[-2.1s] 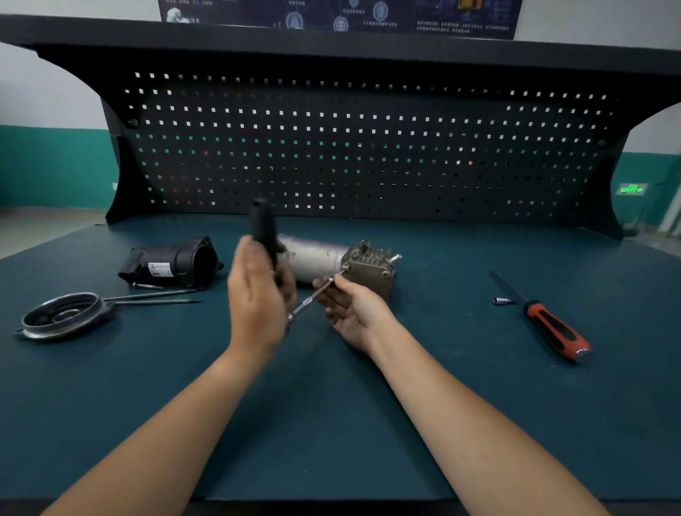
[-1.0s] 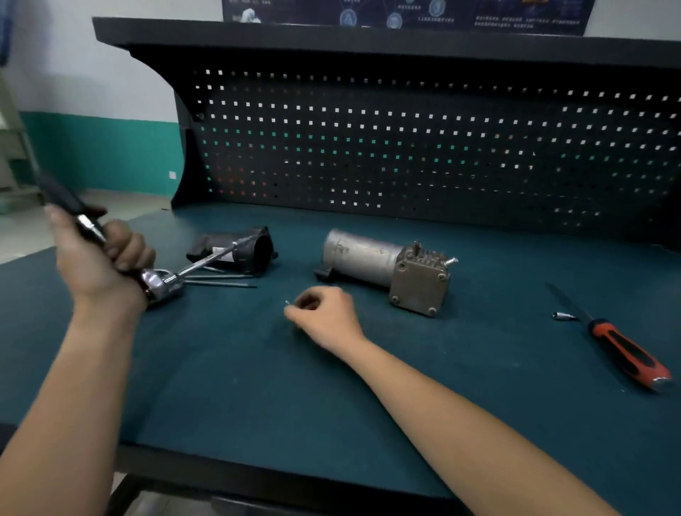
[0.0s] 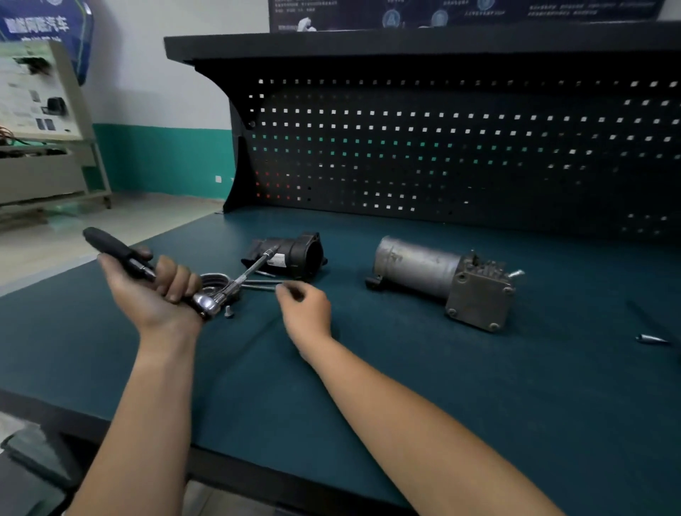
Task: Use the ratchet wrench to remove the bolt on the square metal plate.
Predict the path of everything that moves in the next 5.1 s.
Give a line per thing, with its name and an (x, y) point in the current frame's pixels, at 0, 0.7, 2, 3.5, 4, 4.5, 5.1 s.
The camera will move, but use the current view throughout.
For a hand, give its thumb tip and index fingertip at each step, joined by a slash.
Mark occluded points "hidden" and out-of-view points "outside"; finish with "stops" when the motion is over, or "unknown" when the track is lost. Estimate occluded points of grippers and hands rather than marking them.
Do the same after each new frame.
ratchet wrench with black handle: (165, 282) (506, 317) (511, 309) (550, 379) (555, 346) (575, 357) (473, 327)
left hand: (108, 248)/(153, 259) (514, 269)/(502, 324) (496, 237)/(519, 313) (604, 398)/(559, 383) (618, 343)/(552, 338) (648, 362)/(570, 359) (510, 296)/(462, 320)
right hand: (278, 285)/(278, 287) (490, 304)/(481, 307) (504, 294)/(494, 299) (484, 296)/(477, 299) (490, 296)/(459, 296) (506, 295)/(497, 312) (477, 326)/(487, 262)

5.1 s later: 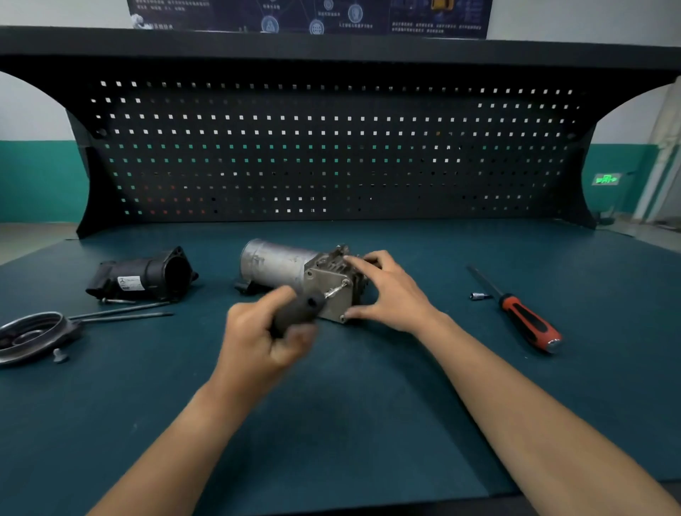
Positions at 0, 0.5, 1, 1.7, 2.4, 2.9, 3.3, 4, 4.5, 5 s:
ratchet wrench with black handle: (285, 319) (194, 327) (221, 348) (242, 380) (209, 297) (203, 310) (199, 302) (143, 272) (119, 274) (119, 261)
silver motor assembly with square metal plate: (302, 273) (292, 278) (289, 278) (286, 275) (287, 277) (289, 280) (290, 277) (288, 271) (286, 269) (292, 267)
left hand: (305, 284)/(284, 314) (206, 294)/(223, 338) (242, 343)/(231, 360) (292, 381)/(259, 376) (220, 282)/(224, 300) (204, 286)/(209, 309) (191, 269)/(205, 292) (124, 228)/(160, 244) (84, 229)/(141, 263) (75, 236)/(127, 253)
right hand: (341, 314)/(345, 253) (309, 319)/(319, 264) (308, 313)/(313, 262) (309, 317)/(305, 265) (312, 336)/(306, 267) (311, 335)/(308, 266) (309, 334)/(307, 266) (282, 327)/(308, 269) (283, 328)/(298, 266) (273, 315)/(297, 269)

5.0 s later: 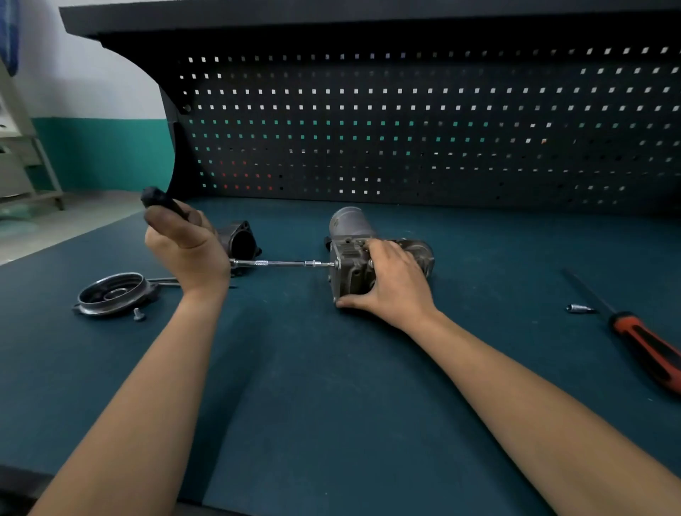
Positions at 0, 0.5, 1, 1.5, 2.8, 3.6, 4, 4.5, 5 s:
ratchet wrench with black handle: (189, 232) (190, 228) (201, 245) (208, 216) (364, 255) (446, 311) (368, 281) (374, 274) (384, 282)
silver motor assembly with square metal plate: (359, 253) (362, 256) (371, 253) (367, 251) (395, 248) stops
left hand: (152, 204)/(196, 225) (142, 194)/(202, 223) (155, 184)/(192, 228) (198, 143)/(217, 193) (367, 195)/(370, 230) (513, 310)/(483, 307) (379, 221)/(380, 268) (378, 211)/(384, 260) (408, 236)/(398, 263)
right hand: (332, 301)/(361, 255) (329, 300)/(361, 254) (326, 296)/(358, 258) (333, 297)/(362, 256) (457, 280)/(447, 289) (429, 271)/(415, 274) (425, 276)/(412, 280) stops

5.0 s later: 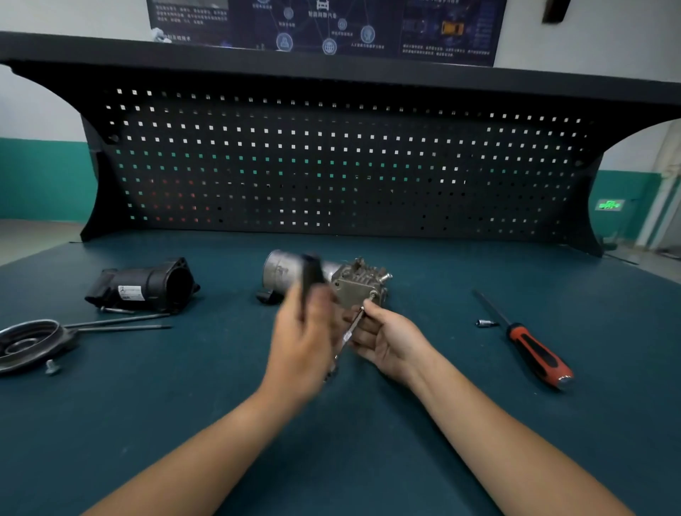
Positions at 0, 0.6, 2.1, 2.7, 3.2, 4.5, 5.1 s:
ratchet wrench with black handle: (319, 314) (287, 323) (334, 328) (344, 319) (281, 317) (333, 316) (290, 323)
left hand: (337, 273)/(331, 297) (238, 262)/(274, 290) (345, 284)/(346, 313) (365, 298)/(356, 307) (232, 259)/(271, 278) (353, 297)/(355, 297) (244, 266)/(278, 286)

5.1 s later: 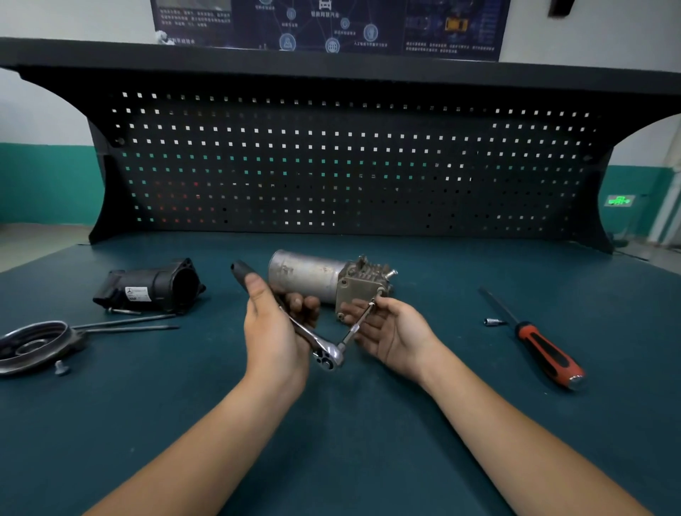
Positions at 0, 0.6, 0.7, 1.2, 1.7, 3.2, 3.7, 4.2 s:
ratchet wrench with black handle: (295, 322) (351, 311) (319, 306) (359, 311) (348, 309) (293, 321) (361, 306) (301, 322)
left hand: (248, 265)/(283, 285) (367, 278)/(364, 298) (294, 252)/(318, 284) (386, 293)/(382, 298) (356, 271)/(357, 296) (245, 270)/(280, 296) (375, 293)/(377, 304) (250, 274)/(287, 294)

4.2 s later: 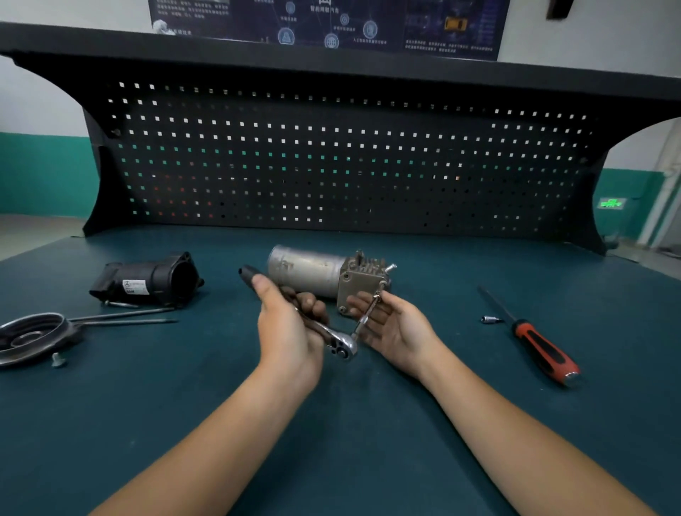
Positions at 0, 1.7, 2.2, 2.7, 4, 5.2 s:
ratchet wrench with black handle: (303, 317) (387, 301) (309, 326) (369, 318) (306, 299) (302, 305)
left hand: (253, 268)/(290, 289) (427, 292)/(410, 294) (257, 283)/(296, 300) (396, 313)/(391, 316) (283, 253)/(311, 287) (260, 250)/(295, 283)
right hand: (376, 293)/(357, 296) (376, 298)/(362, 302) (374, 292)/(366, 296) (363, 298)/(357, 305) (375, 314)/(372, 296) (374, 314)/(373, 277)

